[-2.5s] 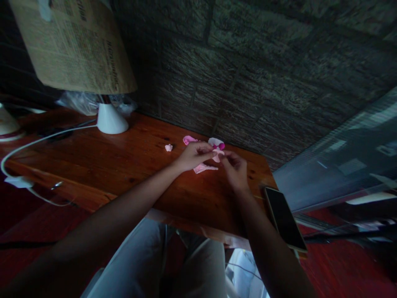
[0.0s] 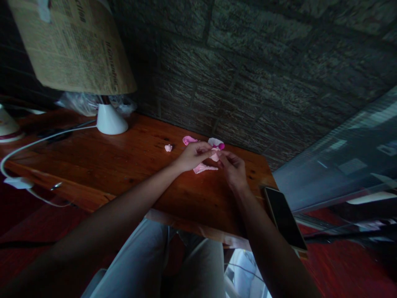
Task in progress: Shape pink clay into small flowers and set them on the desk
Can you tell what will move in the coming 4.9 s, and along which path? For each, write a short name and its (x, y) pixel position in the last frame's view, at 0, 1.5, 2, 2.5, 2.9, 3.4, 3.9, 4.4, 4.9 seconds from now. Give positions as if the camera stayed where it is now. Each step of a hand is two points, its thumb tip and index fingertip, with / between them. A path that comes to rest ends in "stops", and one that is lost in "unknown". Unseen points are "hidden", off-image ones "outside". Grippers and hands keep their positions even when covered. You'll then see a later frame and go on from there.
small light pink clay piece: (216, 154) (217, 162) (219, 156) (217, 154) (215, 149) (214, 150) (212, 153) (211, 156) (210, 156)
left hand: (218, 152)/(215, 153) (221, 156)/(211, 163) (220, 153)/(212, 160) (217, 151)/(210, 157) (216, 145)/(211, 150) (211, 149)/(209, 150) (211, 150)/(210, 151) stops
right hand: (218, 152)/(215, 155) (218, 154)/(216, 165) (224, 152)/(221, 164) (217, 155)/(214, 163) (216, 151)/(212, 162) (213, 151)/(210, 152) (215, 151)/(213, 153) (212, 153)/(212, 156) (211, 154)/(211, 157)

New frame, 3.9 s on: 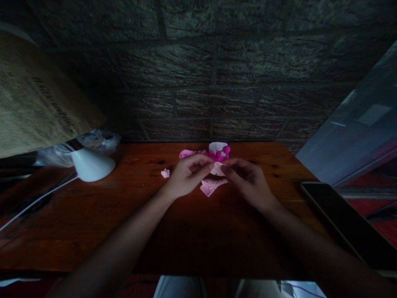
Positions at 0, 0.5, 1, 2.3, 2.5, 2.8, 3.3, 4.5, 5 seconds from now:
small light pink clay piece: (218, 169) (218, 173) (217, 174) (216, 171) (217, 173) (219, 177) (222, 163) (222, 169) (220, 171)
left hand: (214, 166)/(214, 167) (217, 169)/(217, 171) (217, 168)/(218, 167) (215, 166)/(215, 169) (217, 166)/(216, 169) (218, 171)/(218, 174) (220, 166)/(219, 171) (223, 176)/(225, 164) (220, 173)/(224, 169)
right hand: (221, 167)/(219, 168) (218, 170)/(218, 172) (217, 172)/(218, 173) (218, 170)/(217, 171) (218, 170)/(219, 170) (217, 174)/(220, 175) (225, 163)/(223, 159) (224, 171)/(221, 165) (221, 174)/(217, 171)

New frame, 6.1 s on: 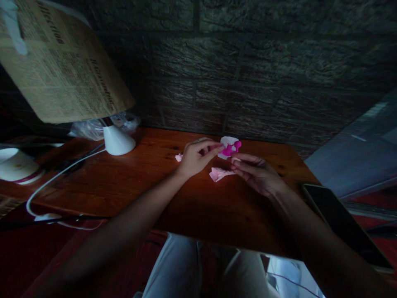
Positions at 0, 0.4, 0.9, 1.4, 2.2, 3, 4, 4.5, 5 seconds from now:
small light pink clay piece: (236, 161) (236, 164) (245, 181) (276, 201) hidden hidden hidden (291, 212) (282, 215)
left hand: (223, 149)/(222, 147) (219, 145)/(217, 149) (214, 143)/(213, 150) (214, 143)/(213, 150) (216, 144)/(213, 154) (207, 134)/(215, 145) (206, 135)/(217, 147) (209, 137)/(216, 150) (209, 137)/(217, 149)
right hand: (236, 162)/(234, 155) (234, 166)/(236, 162) (246, 179)/(243, 174) (273, 206)/(263, 201) (244, 173)/(251, 161) unknown

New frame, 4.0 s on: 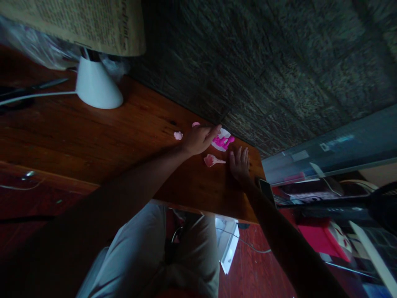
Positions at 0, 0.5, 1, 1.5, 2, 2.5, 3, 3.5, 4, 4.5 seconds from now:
small light pink clay piece: hidden (251, 195) (251, 197) (244, 192) (247, 194) (242, 195) (248, 194) (246, 190) (244, 196) (248, 194)
right hand: (229, 159)/(231, 150) (243, 191)/(244, 181) (262, 188)/(239, 187) (237, 189)/(235, 182) (244, 196)/(239, 187) (239, 203)/(235, 192) (243, 194)/(240, 204) (251, 188)/(239, 186) (247, 194)/(242, 194) (240, 193)/(240, 200)

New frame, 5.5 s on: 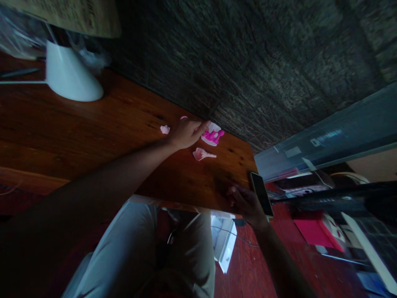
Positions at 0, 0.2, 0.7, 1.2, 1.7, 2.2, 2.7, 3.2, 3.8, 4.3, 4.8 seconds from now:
small light pink clay piece: (233, 190) (232, 189) (233, 195) hidden hidden hidden (241, 137) (238, 139) (241, 139) (240, 144) (235, 142)
left hand: (210, 123)/(205, 135) (209, 123)/(204, 135) (210, 122)/(206, 135) (210, 122)/(207, 134) (210, 123)/(205, 135) (216, 124)/(208, 138) (241, 138)/(237, 138) (239, 143)/(234, 142) (240, 147)/(240, 140) (244, 152)/(238, 144) (237, 141)/(231, 140)
right hand: (231, 188)/(228, 195) (231, 187)/(226, 196) (232, 198)/(227, 193) (228, 190)/(227, 202) (236, 192)/(229, 191) (242, 172)/(235, 183) (253, 136)/(238, 143) (245, 143)/(230, 152) (248, 140)/(233, 151) (249, 143)/(233, 153) (241, 141)/(230, 145)

